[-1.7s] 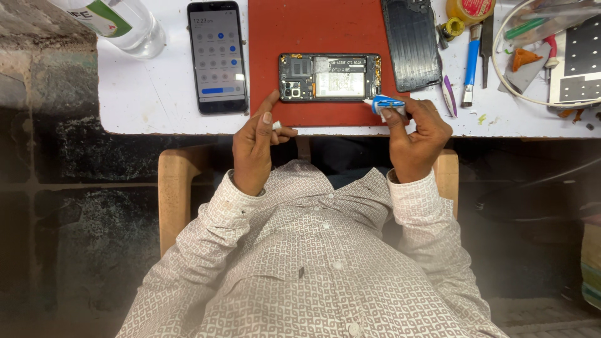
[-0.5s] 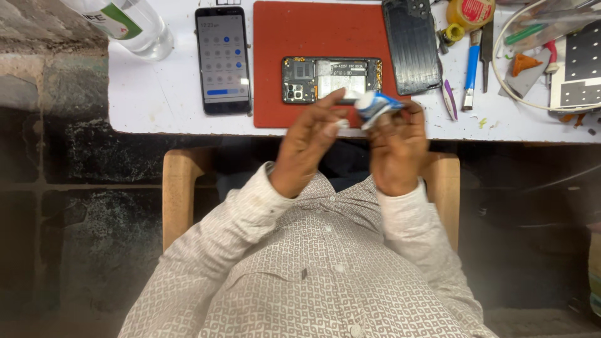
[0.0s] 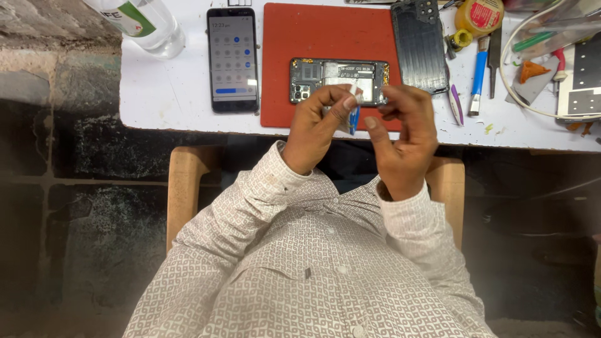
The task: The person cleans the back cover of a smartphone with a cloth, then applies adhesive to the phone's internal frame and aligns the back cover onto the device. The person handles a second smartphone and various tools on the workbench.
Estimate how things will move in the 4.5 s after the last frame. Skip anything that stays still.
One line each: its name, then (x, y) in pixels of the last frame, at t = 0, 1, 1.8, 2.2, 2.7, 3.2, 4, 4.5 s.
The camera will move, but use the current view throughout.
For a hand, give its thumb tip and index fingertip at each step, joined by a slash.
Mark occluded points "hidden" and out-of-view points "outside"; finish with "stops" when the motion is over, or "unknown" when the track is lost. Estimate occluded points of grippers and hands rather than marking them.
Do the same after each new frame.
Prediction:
blue and white glue tube: (353, 116) (341, 120) (344, 123) (342, 124) stops
small white glue cap: (358, 92) (385, 83) (377, 87) (375, 90) (376, 89) stops
left hand: (350, 99)/(356, 103) (351, 111)/(356, 94) (356, 115)/(361, 98) (355, 118)/(361, 100) (356, 119)/(360, 99) (356, 119)/(362, 101) (357, 113)/(359, 94) (357, 115)/(360, 97)
right hand: (364, 117)/(382, 92) (389, 84)/(387, 76) (383, 89)/(382, 78) (375, 93)/(380, 85) (377, 92)/(378, 80) (377, 93)/(380, 82) (384, 86)/(383, 75) (379, 88)/(380, 77)

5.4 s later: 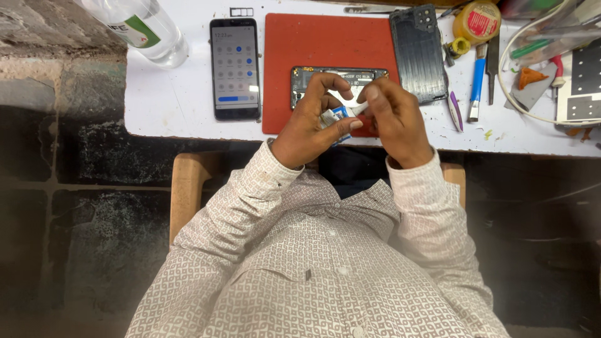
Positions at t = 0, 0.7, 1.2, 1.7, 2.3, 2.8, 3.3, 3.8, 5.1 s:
blue and white glue tube: (338, 120) (465, 75) (516, 70) stops
small white glue cap: (362, 107) hidden hidden (540, 74) stops
black phone back cover: (419, 54) (419, 54) (419, 54) (429, 45) (340, 80) (342, 85) (342, 88) (341, 80) (336, 89)
blue smartphone with sticker on back: (235, 69) (235, 69) (235, 69) (238, 64) (235, 64) (235, 53) (230, 62) (237, 63) (235, 64)
left hand: (357, 126)/(344, 90) (284, 89)/(220, 58) (265, 100)/(214, 72) (257, 104)/(209, 60) (244, 106)/(212, 67) (233, 88)/(217, 81) (205, 75)/(212, 83) (241, 84)/(216, 85) (314, 110)/(312, 75)
right hand: (367, 92)/(360, 109) (494, 49)/(487, 79) (427, 84)/(463, 68) (423, 74)/(440, 53) (371, 94)/(350, 78) (367, 115)/(355, 87) (370, 121)/(356, 95) (374, 113)/(366, 83) (363, 111)/(358, 59)

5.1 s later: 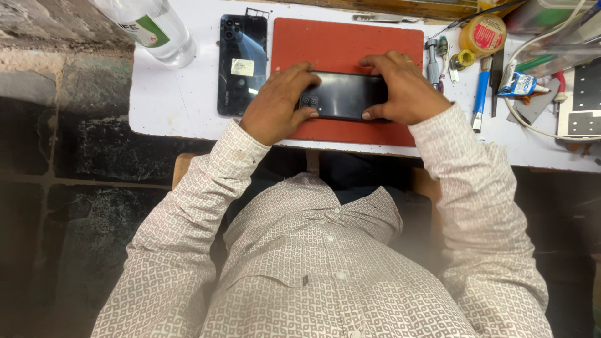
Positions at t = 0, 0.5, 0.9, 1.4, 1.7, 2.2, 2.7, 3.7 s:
black phone back cover: (342, 96) (342, 102) (351, 103) (364, 82) (350, 91) (344, 94) (358, 87) (341, 88)
black smartphone body: (342, 98) (342, 100) (351, 100) (367, 79) (352, 88) (345, 91) (359, 86) (342, 89)
left hand: (317, 115)/(316, 80) (317, 95)/(319, 84) (322, 94)/(321, 83) (355, 84)/(358, 69) (345, 96)/(343, 66) (328, 92)/(325, 69) (344, 81)/(325, 53) (320, 92)/(318, 81)
right hand: (366, 118)/(363, 66) (355, 95)/(365, 89) (378, 100)/(385, 87) (386, 86)/(400, 64) (373, 88)/(381, 75) (367, 104)/(372, 94) (396, 69)/(392, 61) (354, 128)/(356, 80)

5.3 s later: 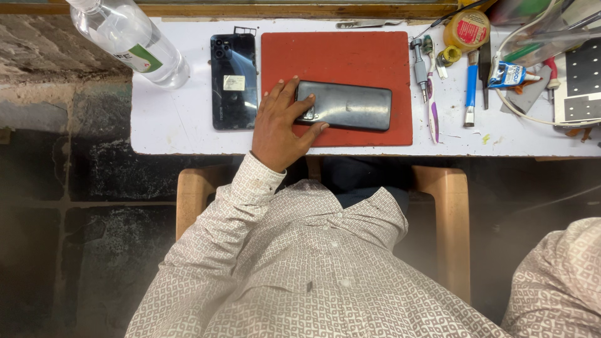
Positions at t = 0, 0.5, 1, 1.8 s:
left hand: (325, 127)/(312, 101) (326, 126)/(312, 100) (314, 123)/(325, 120) (317, 126)/(324, 99)

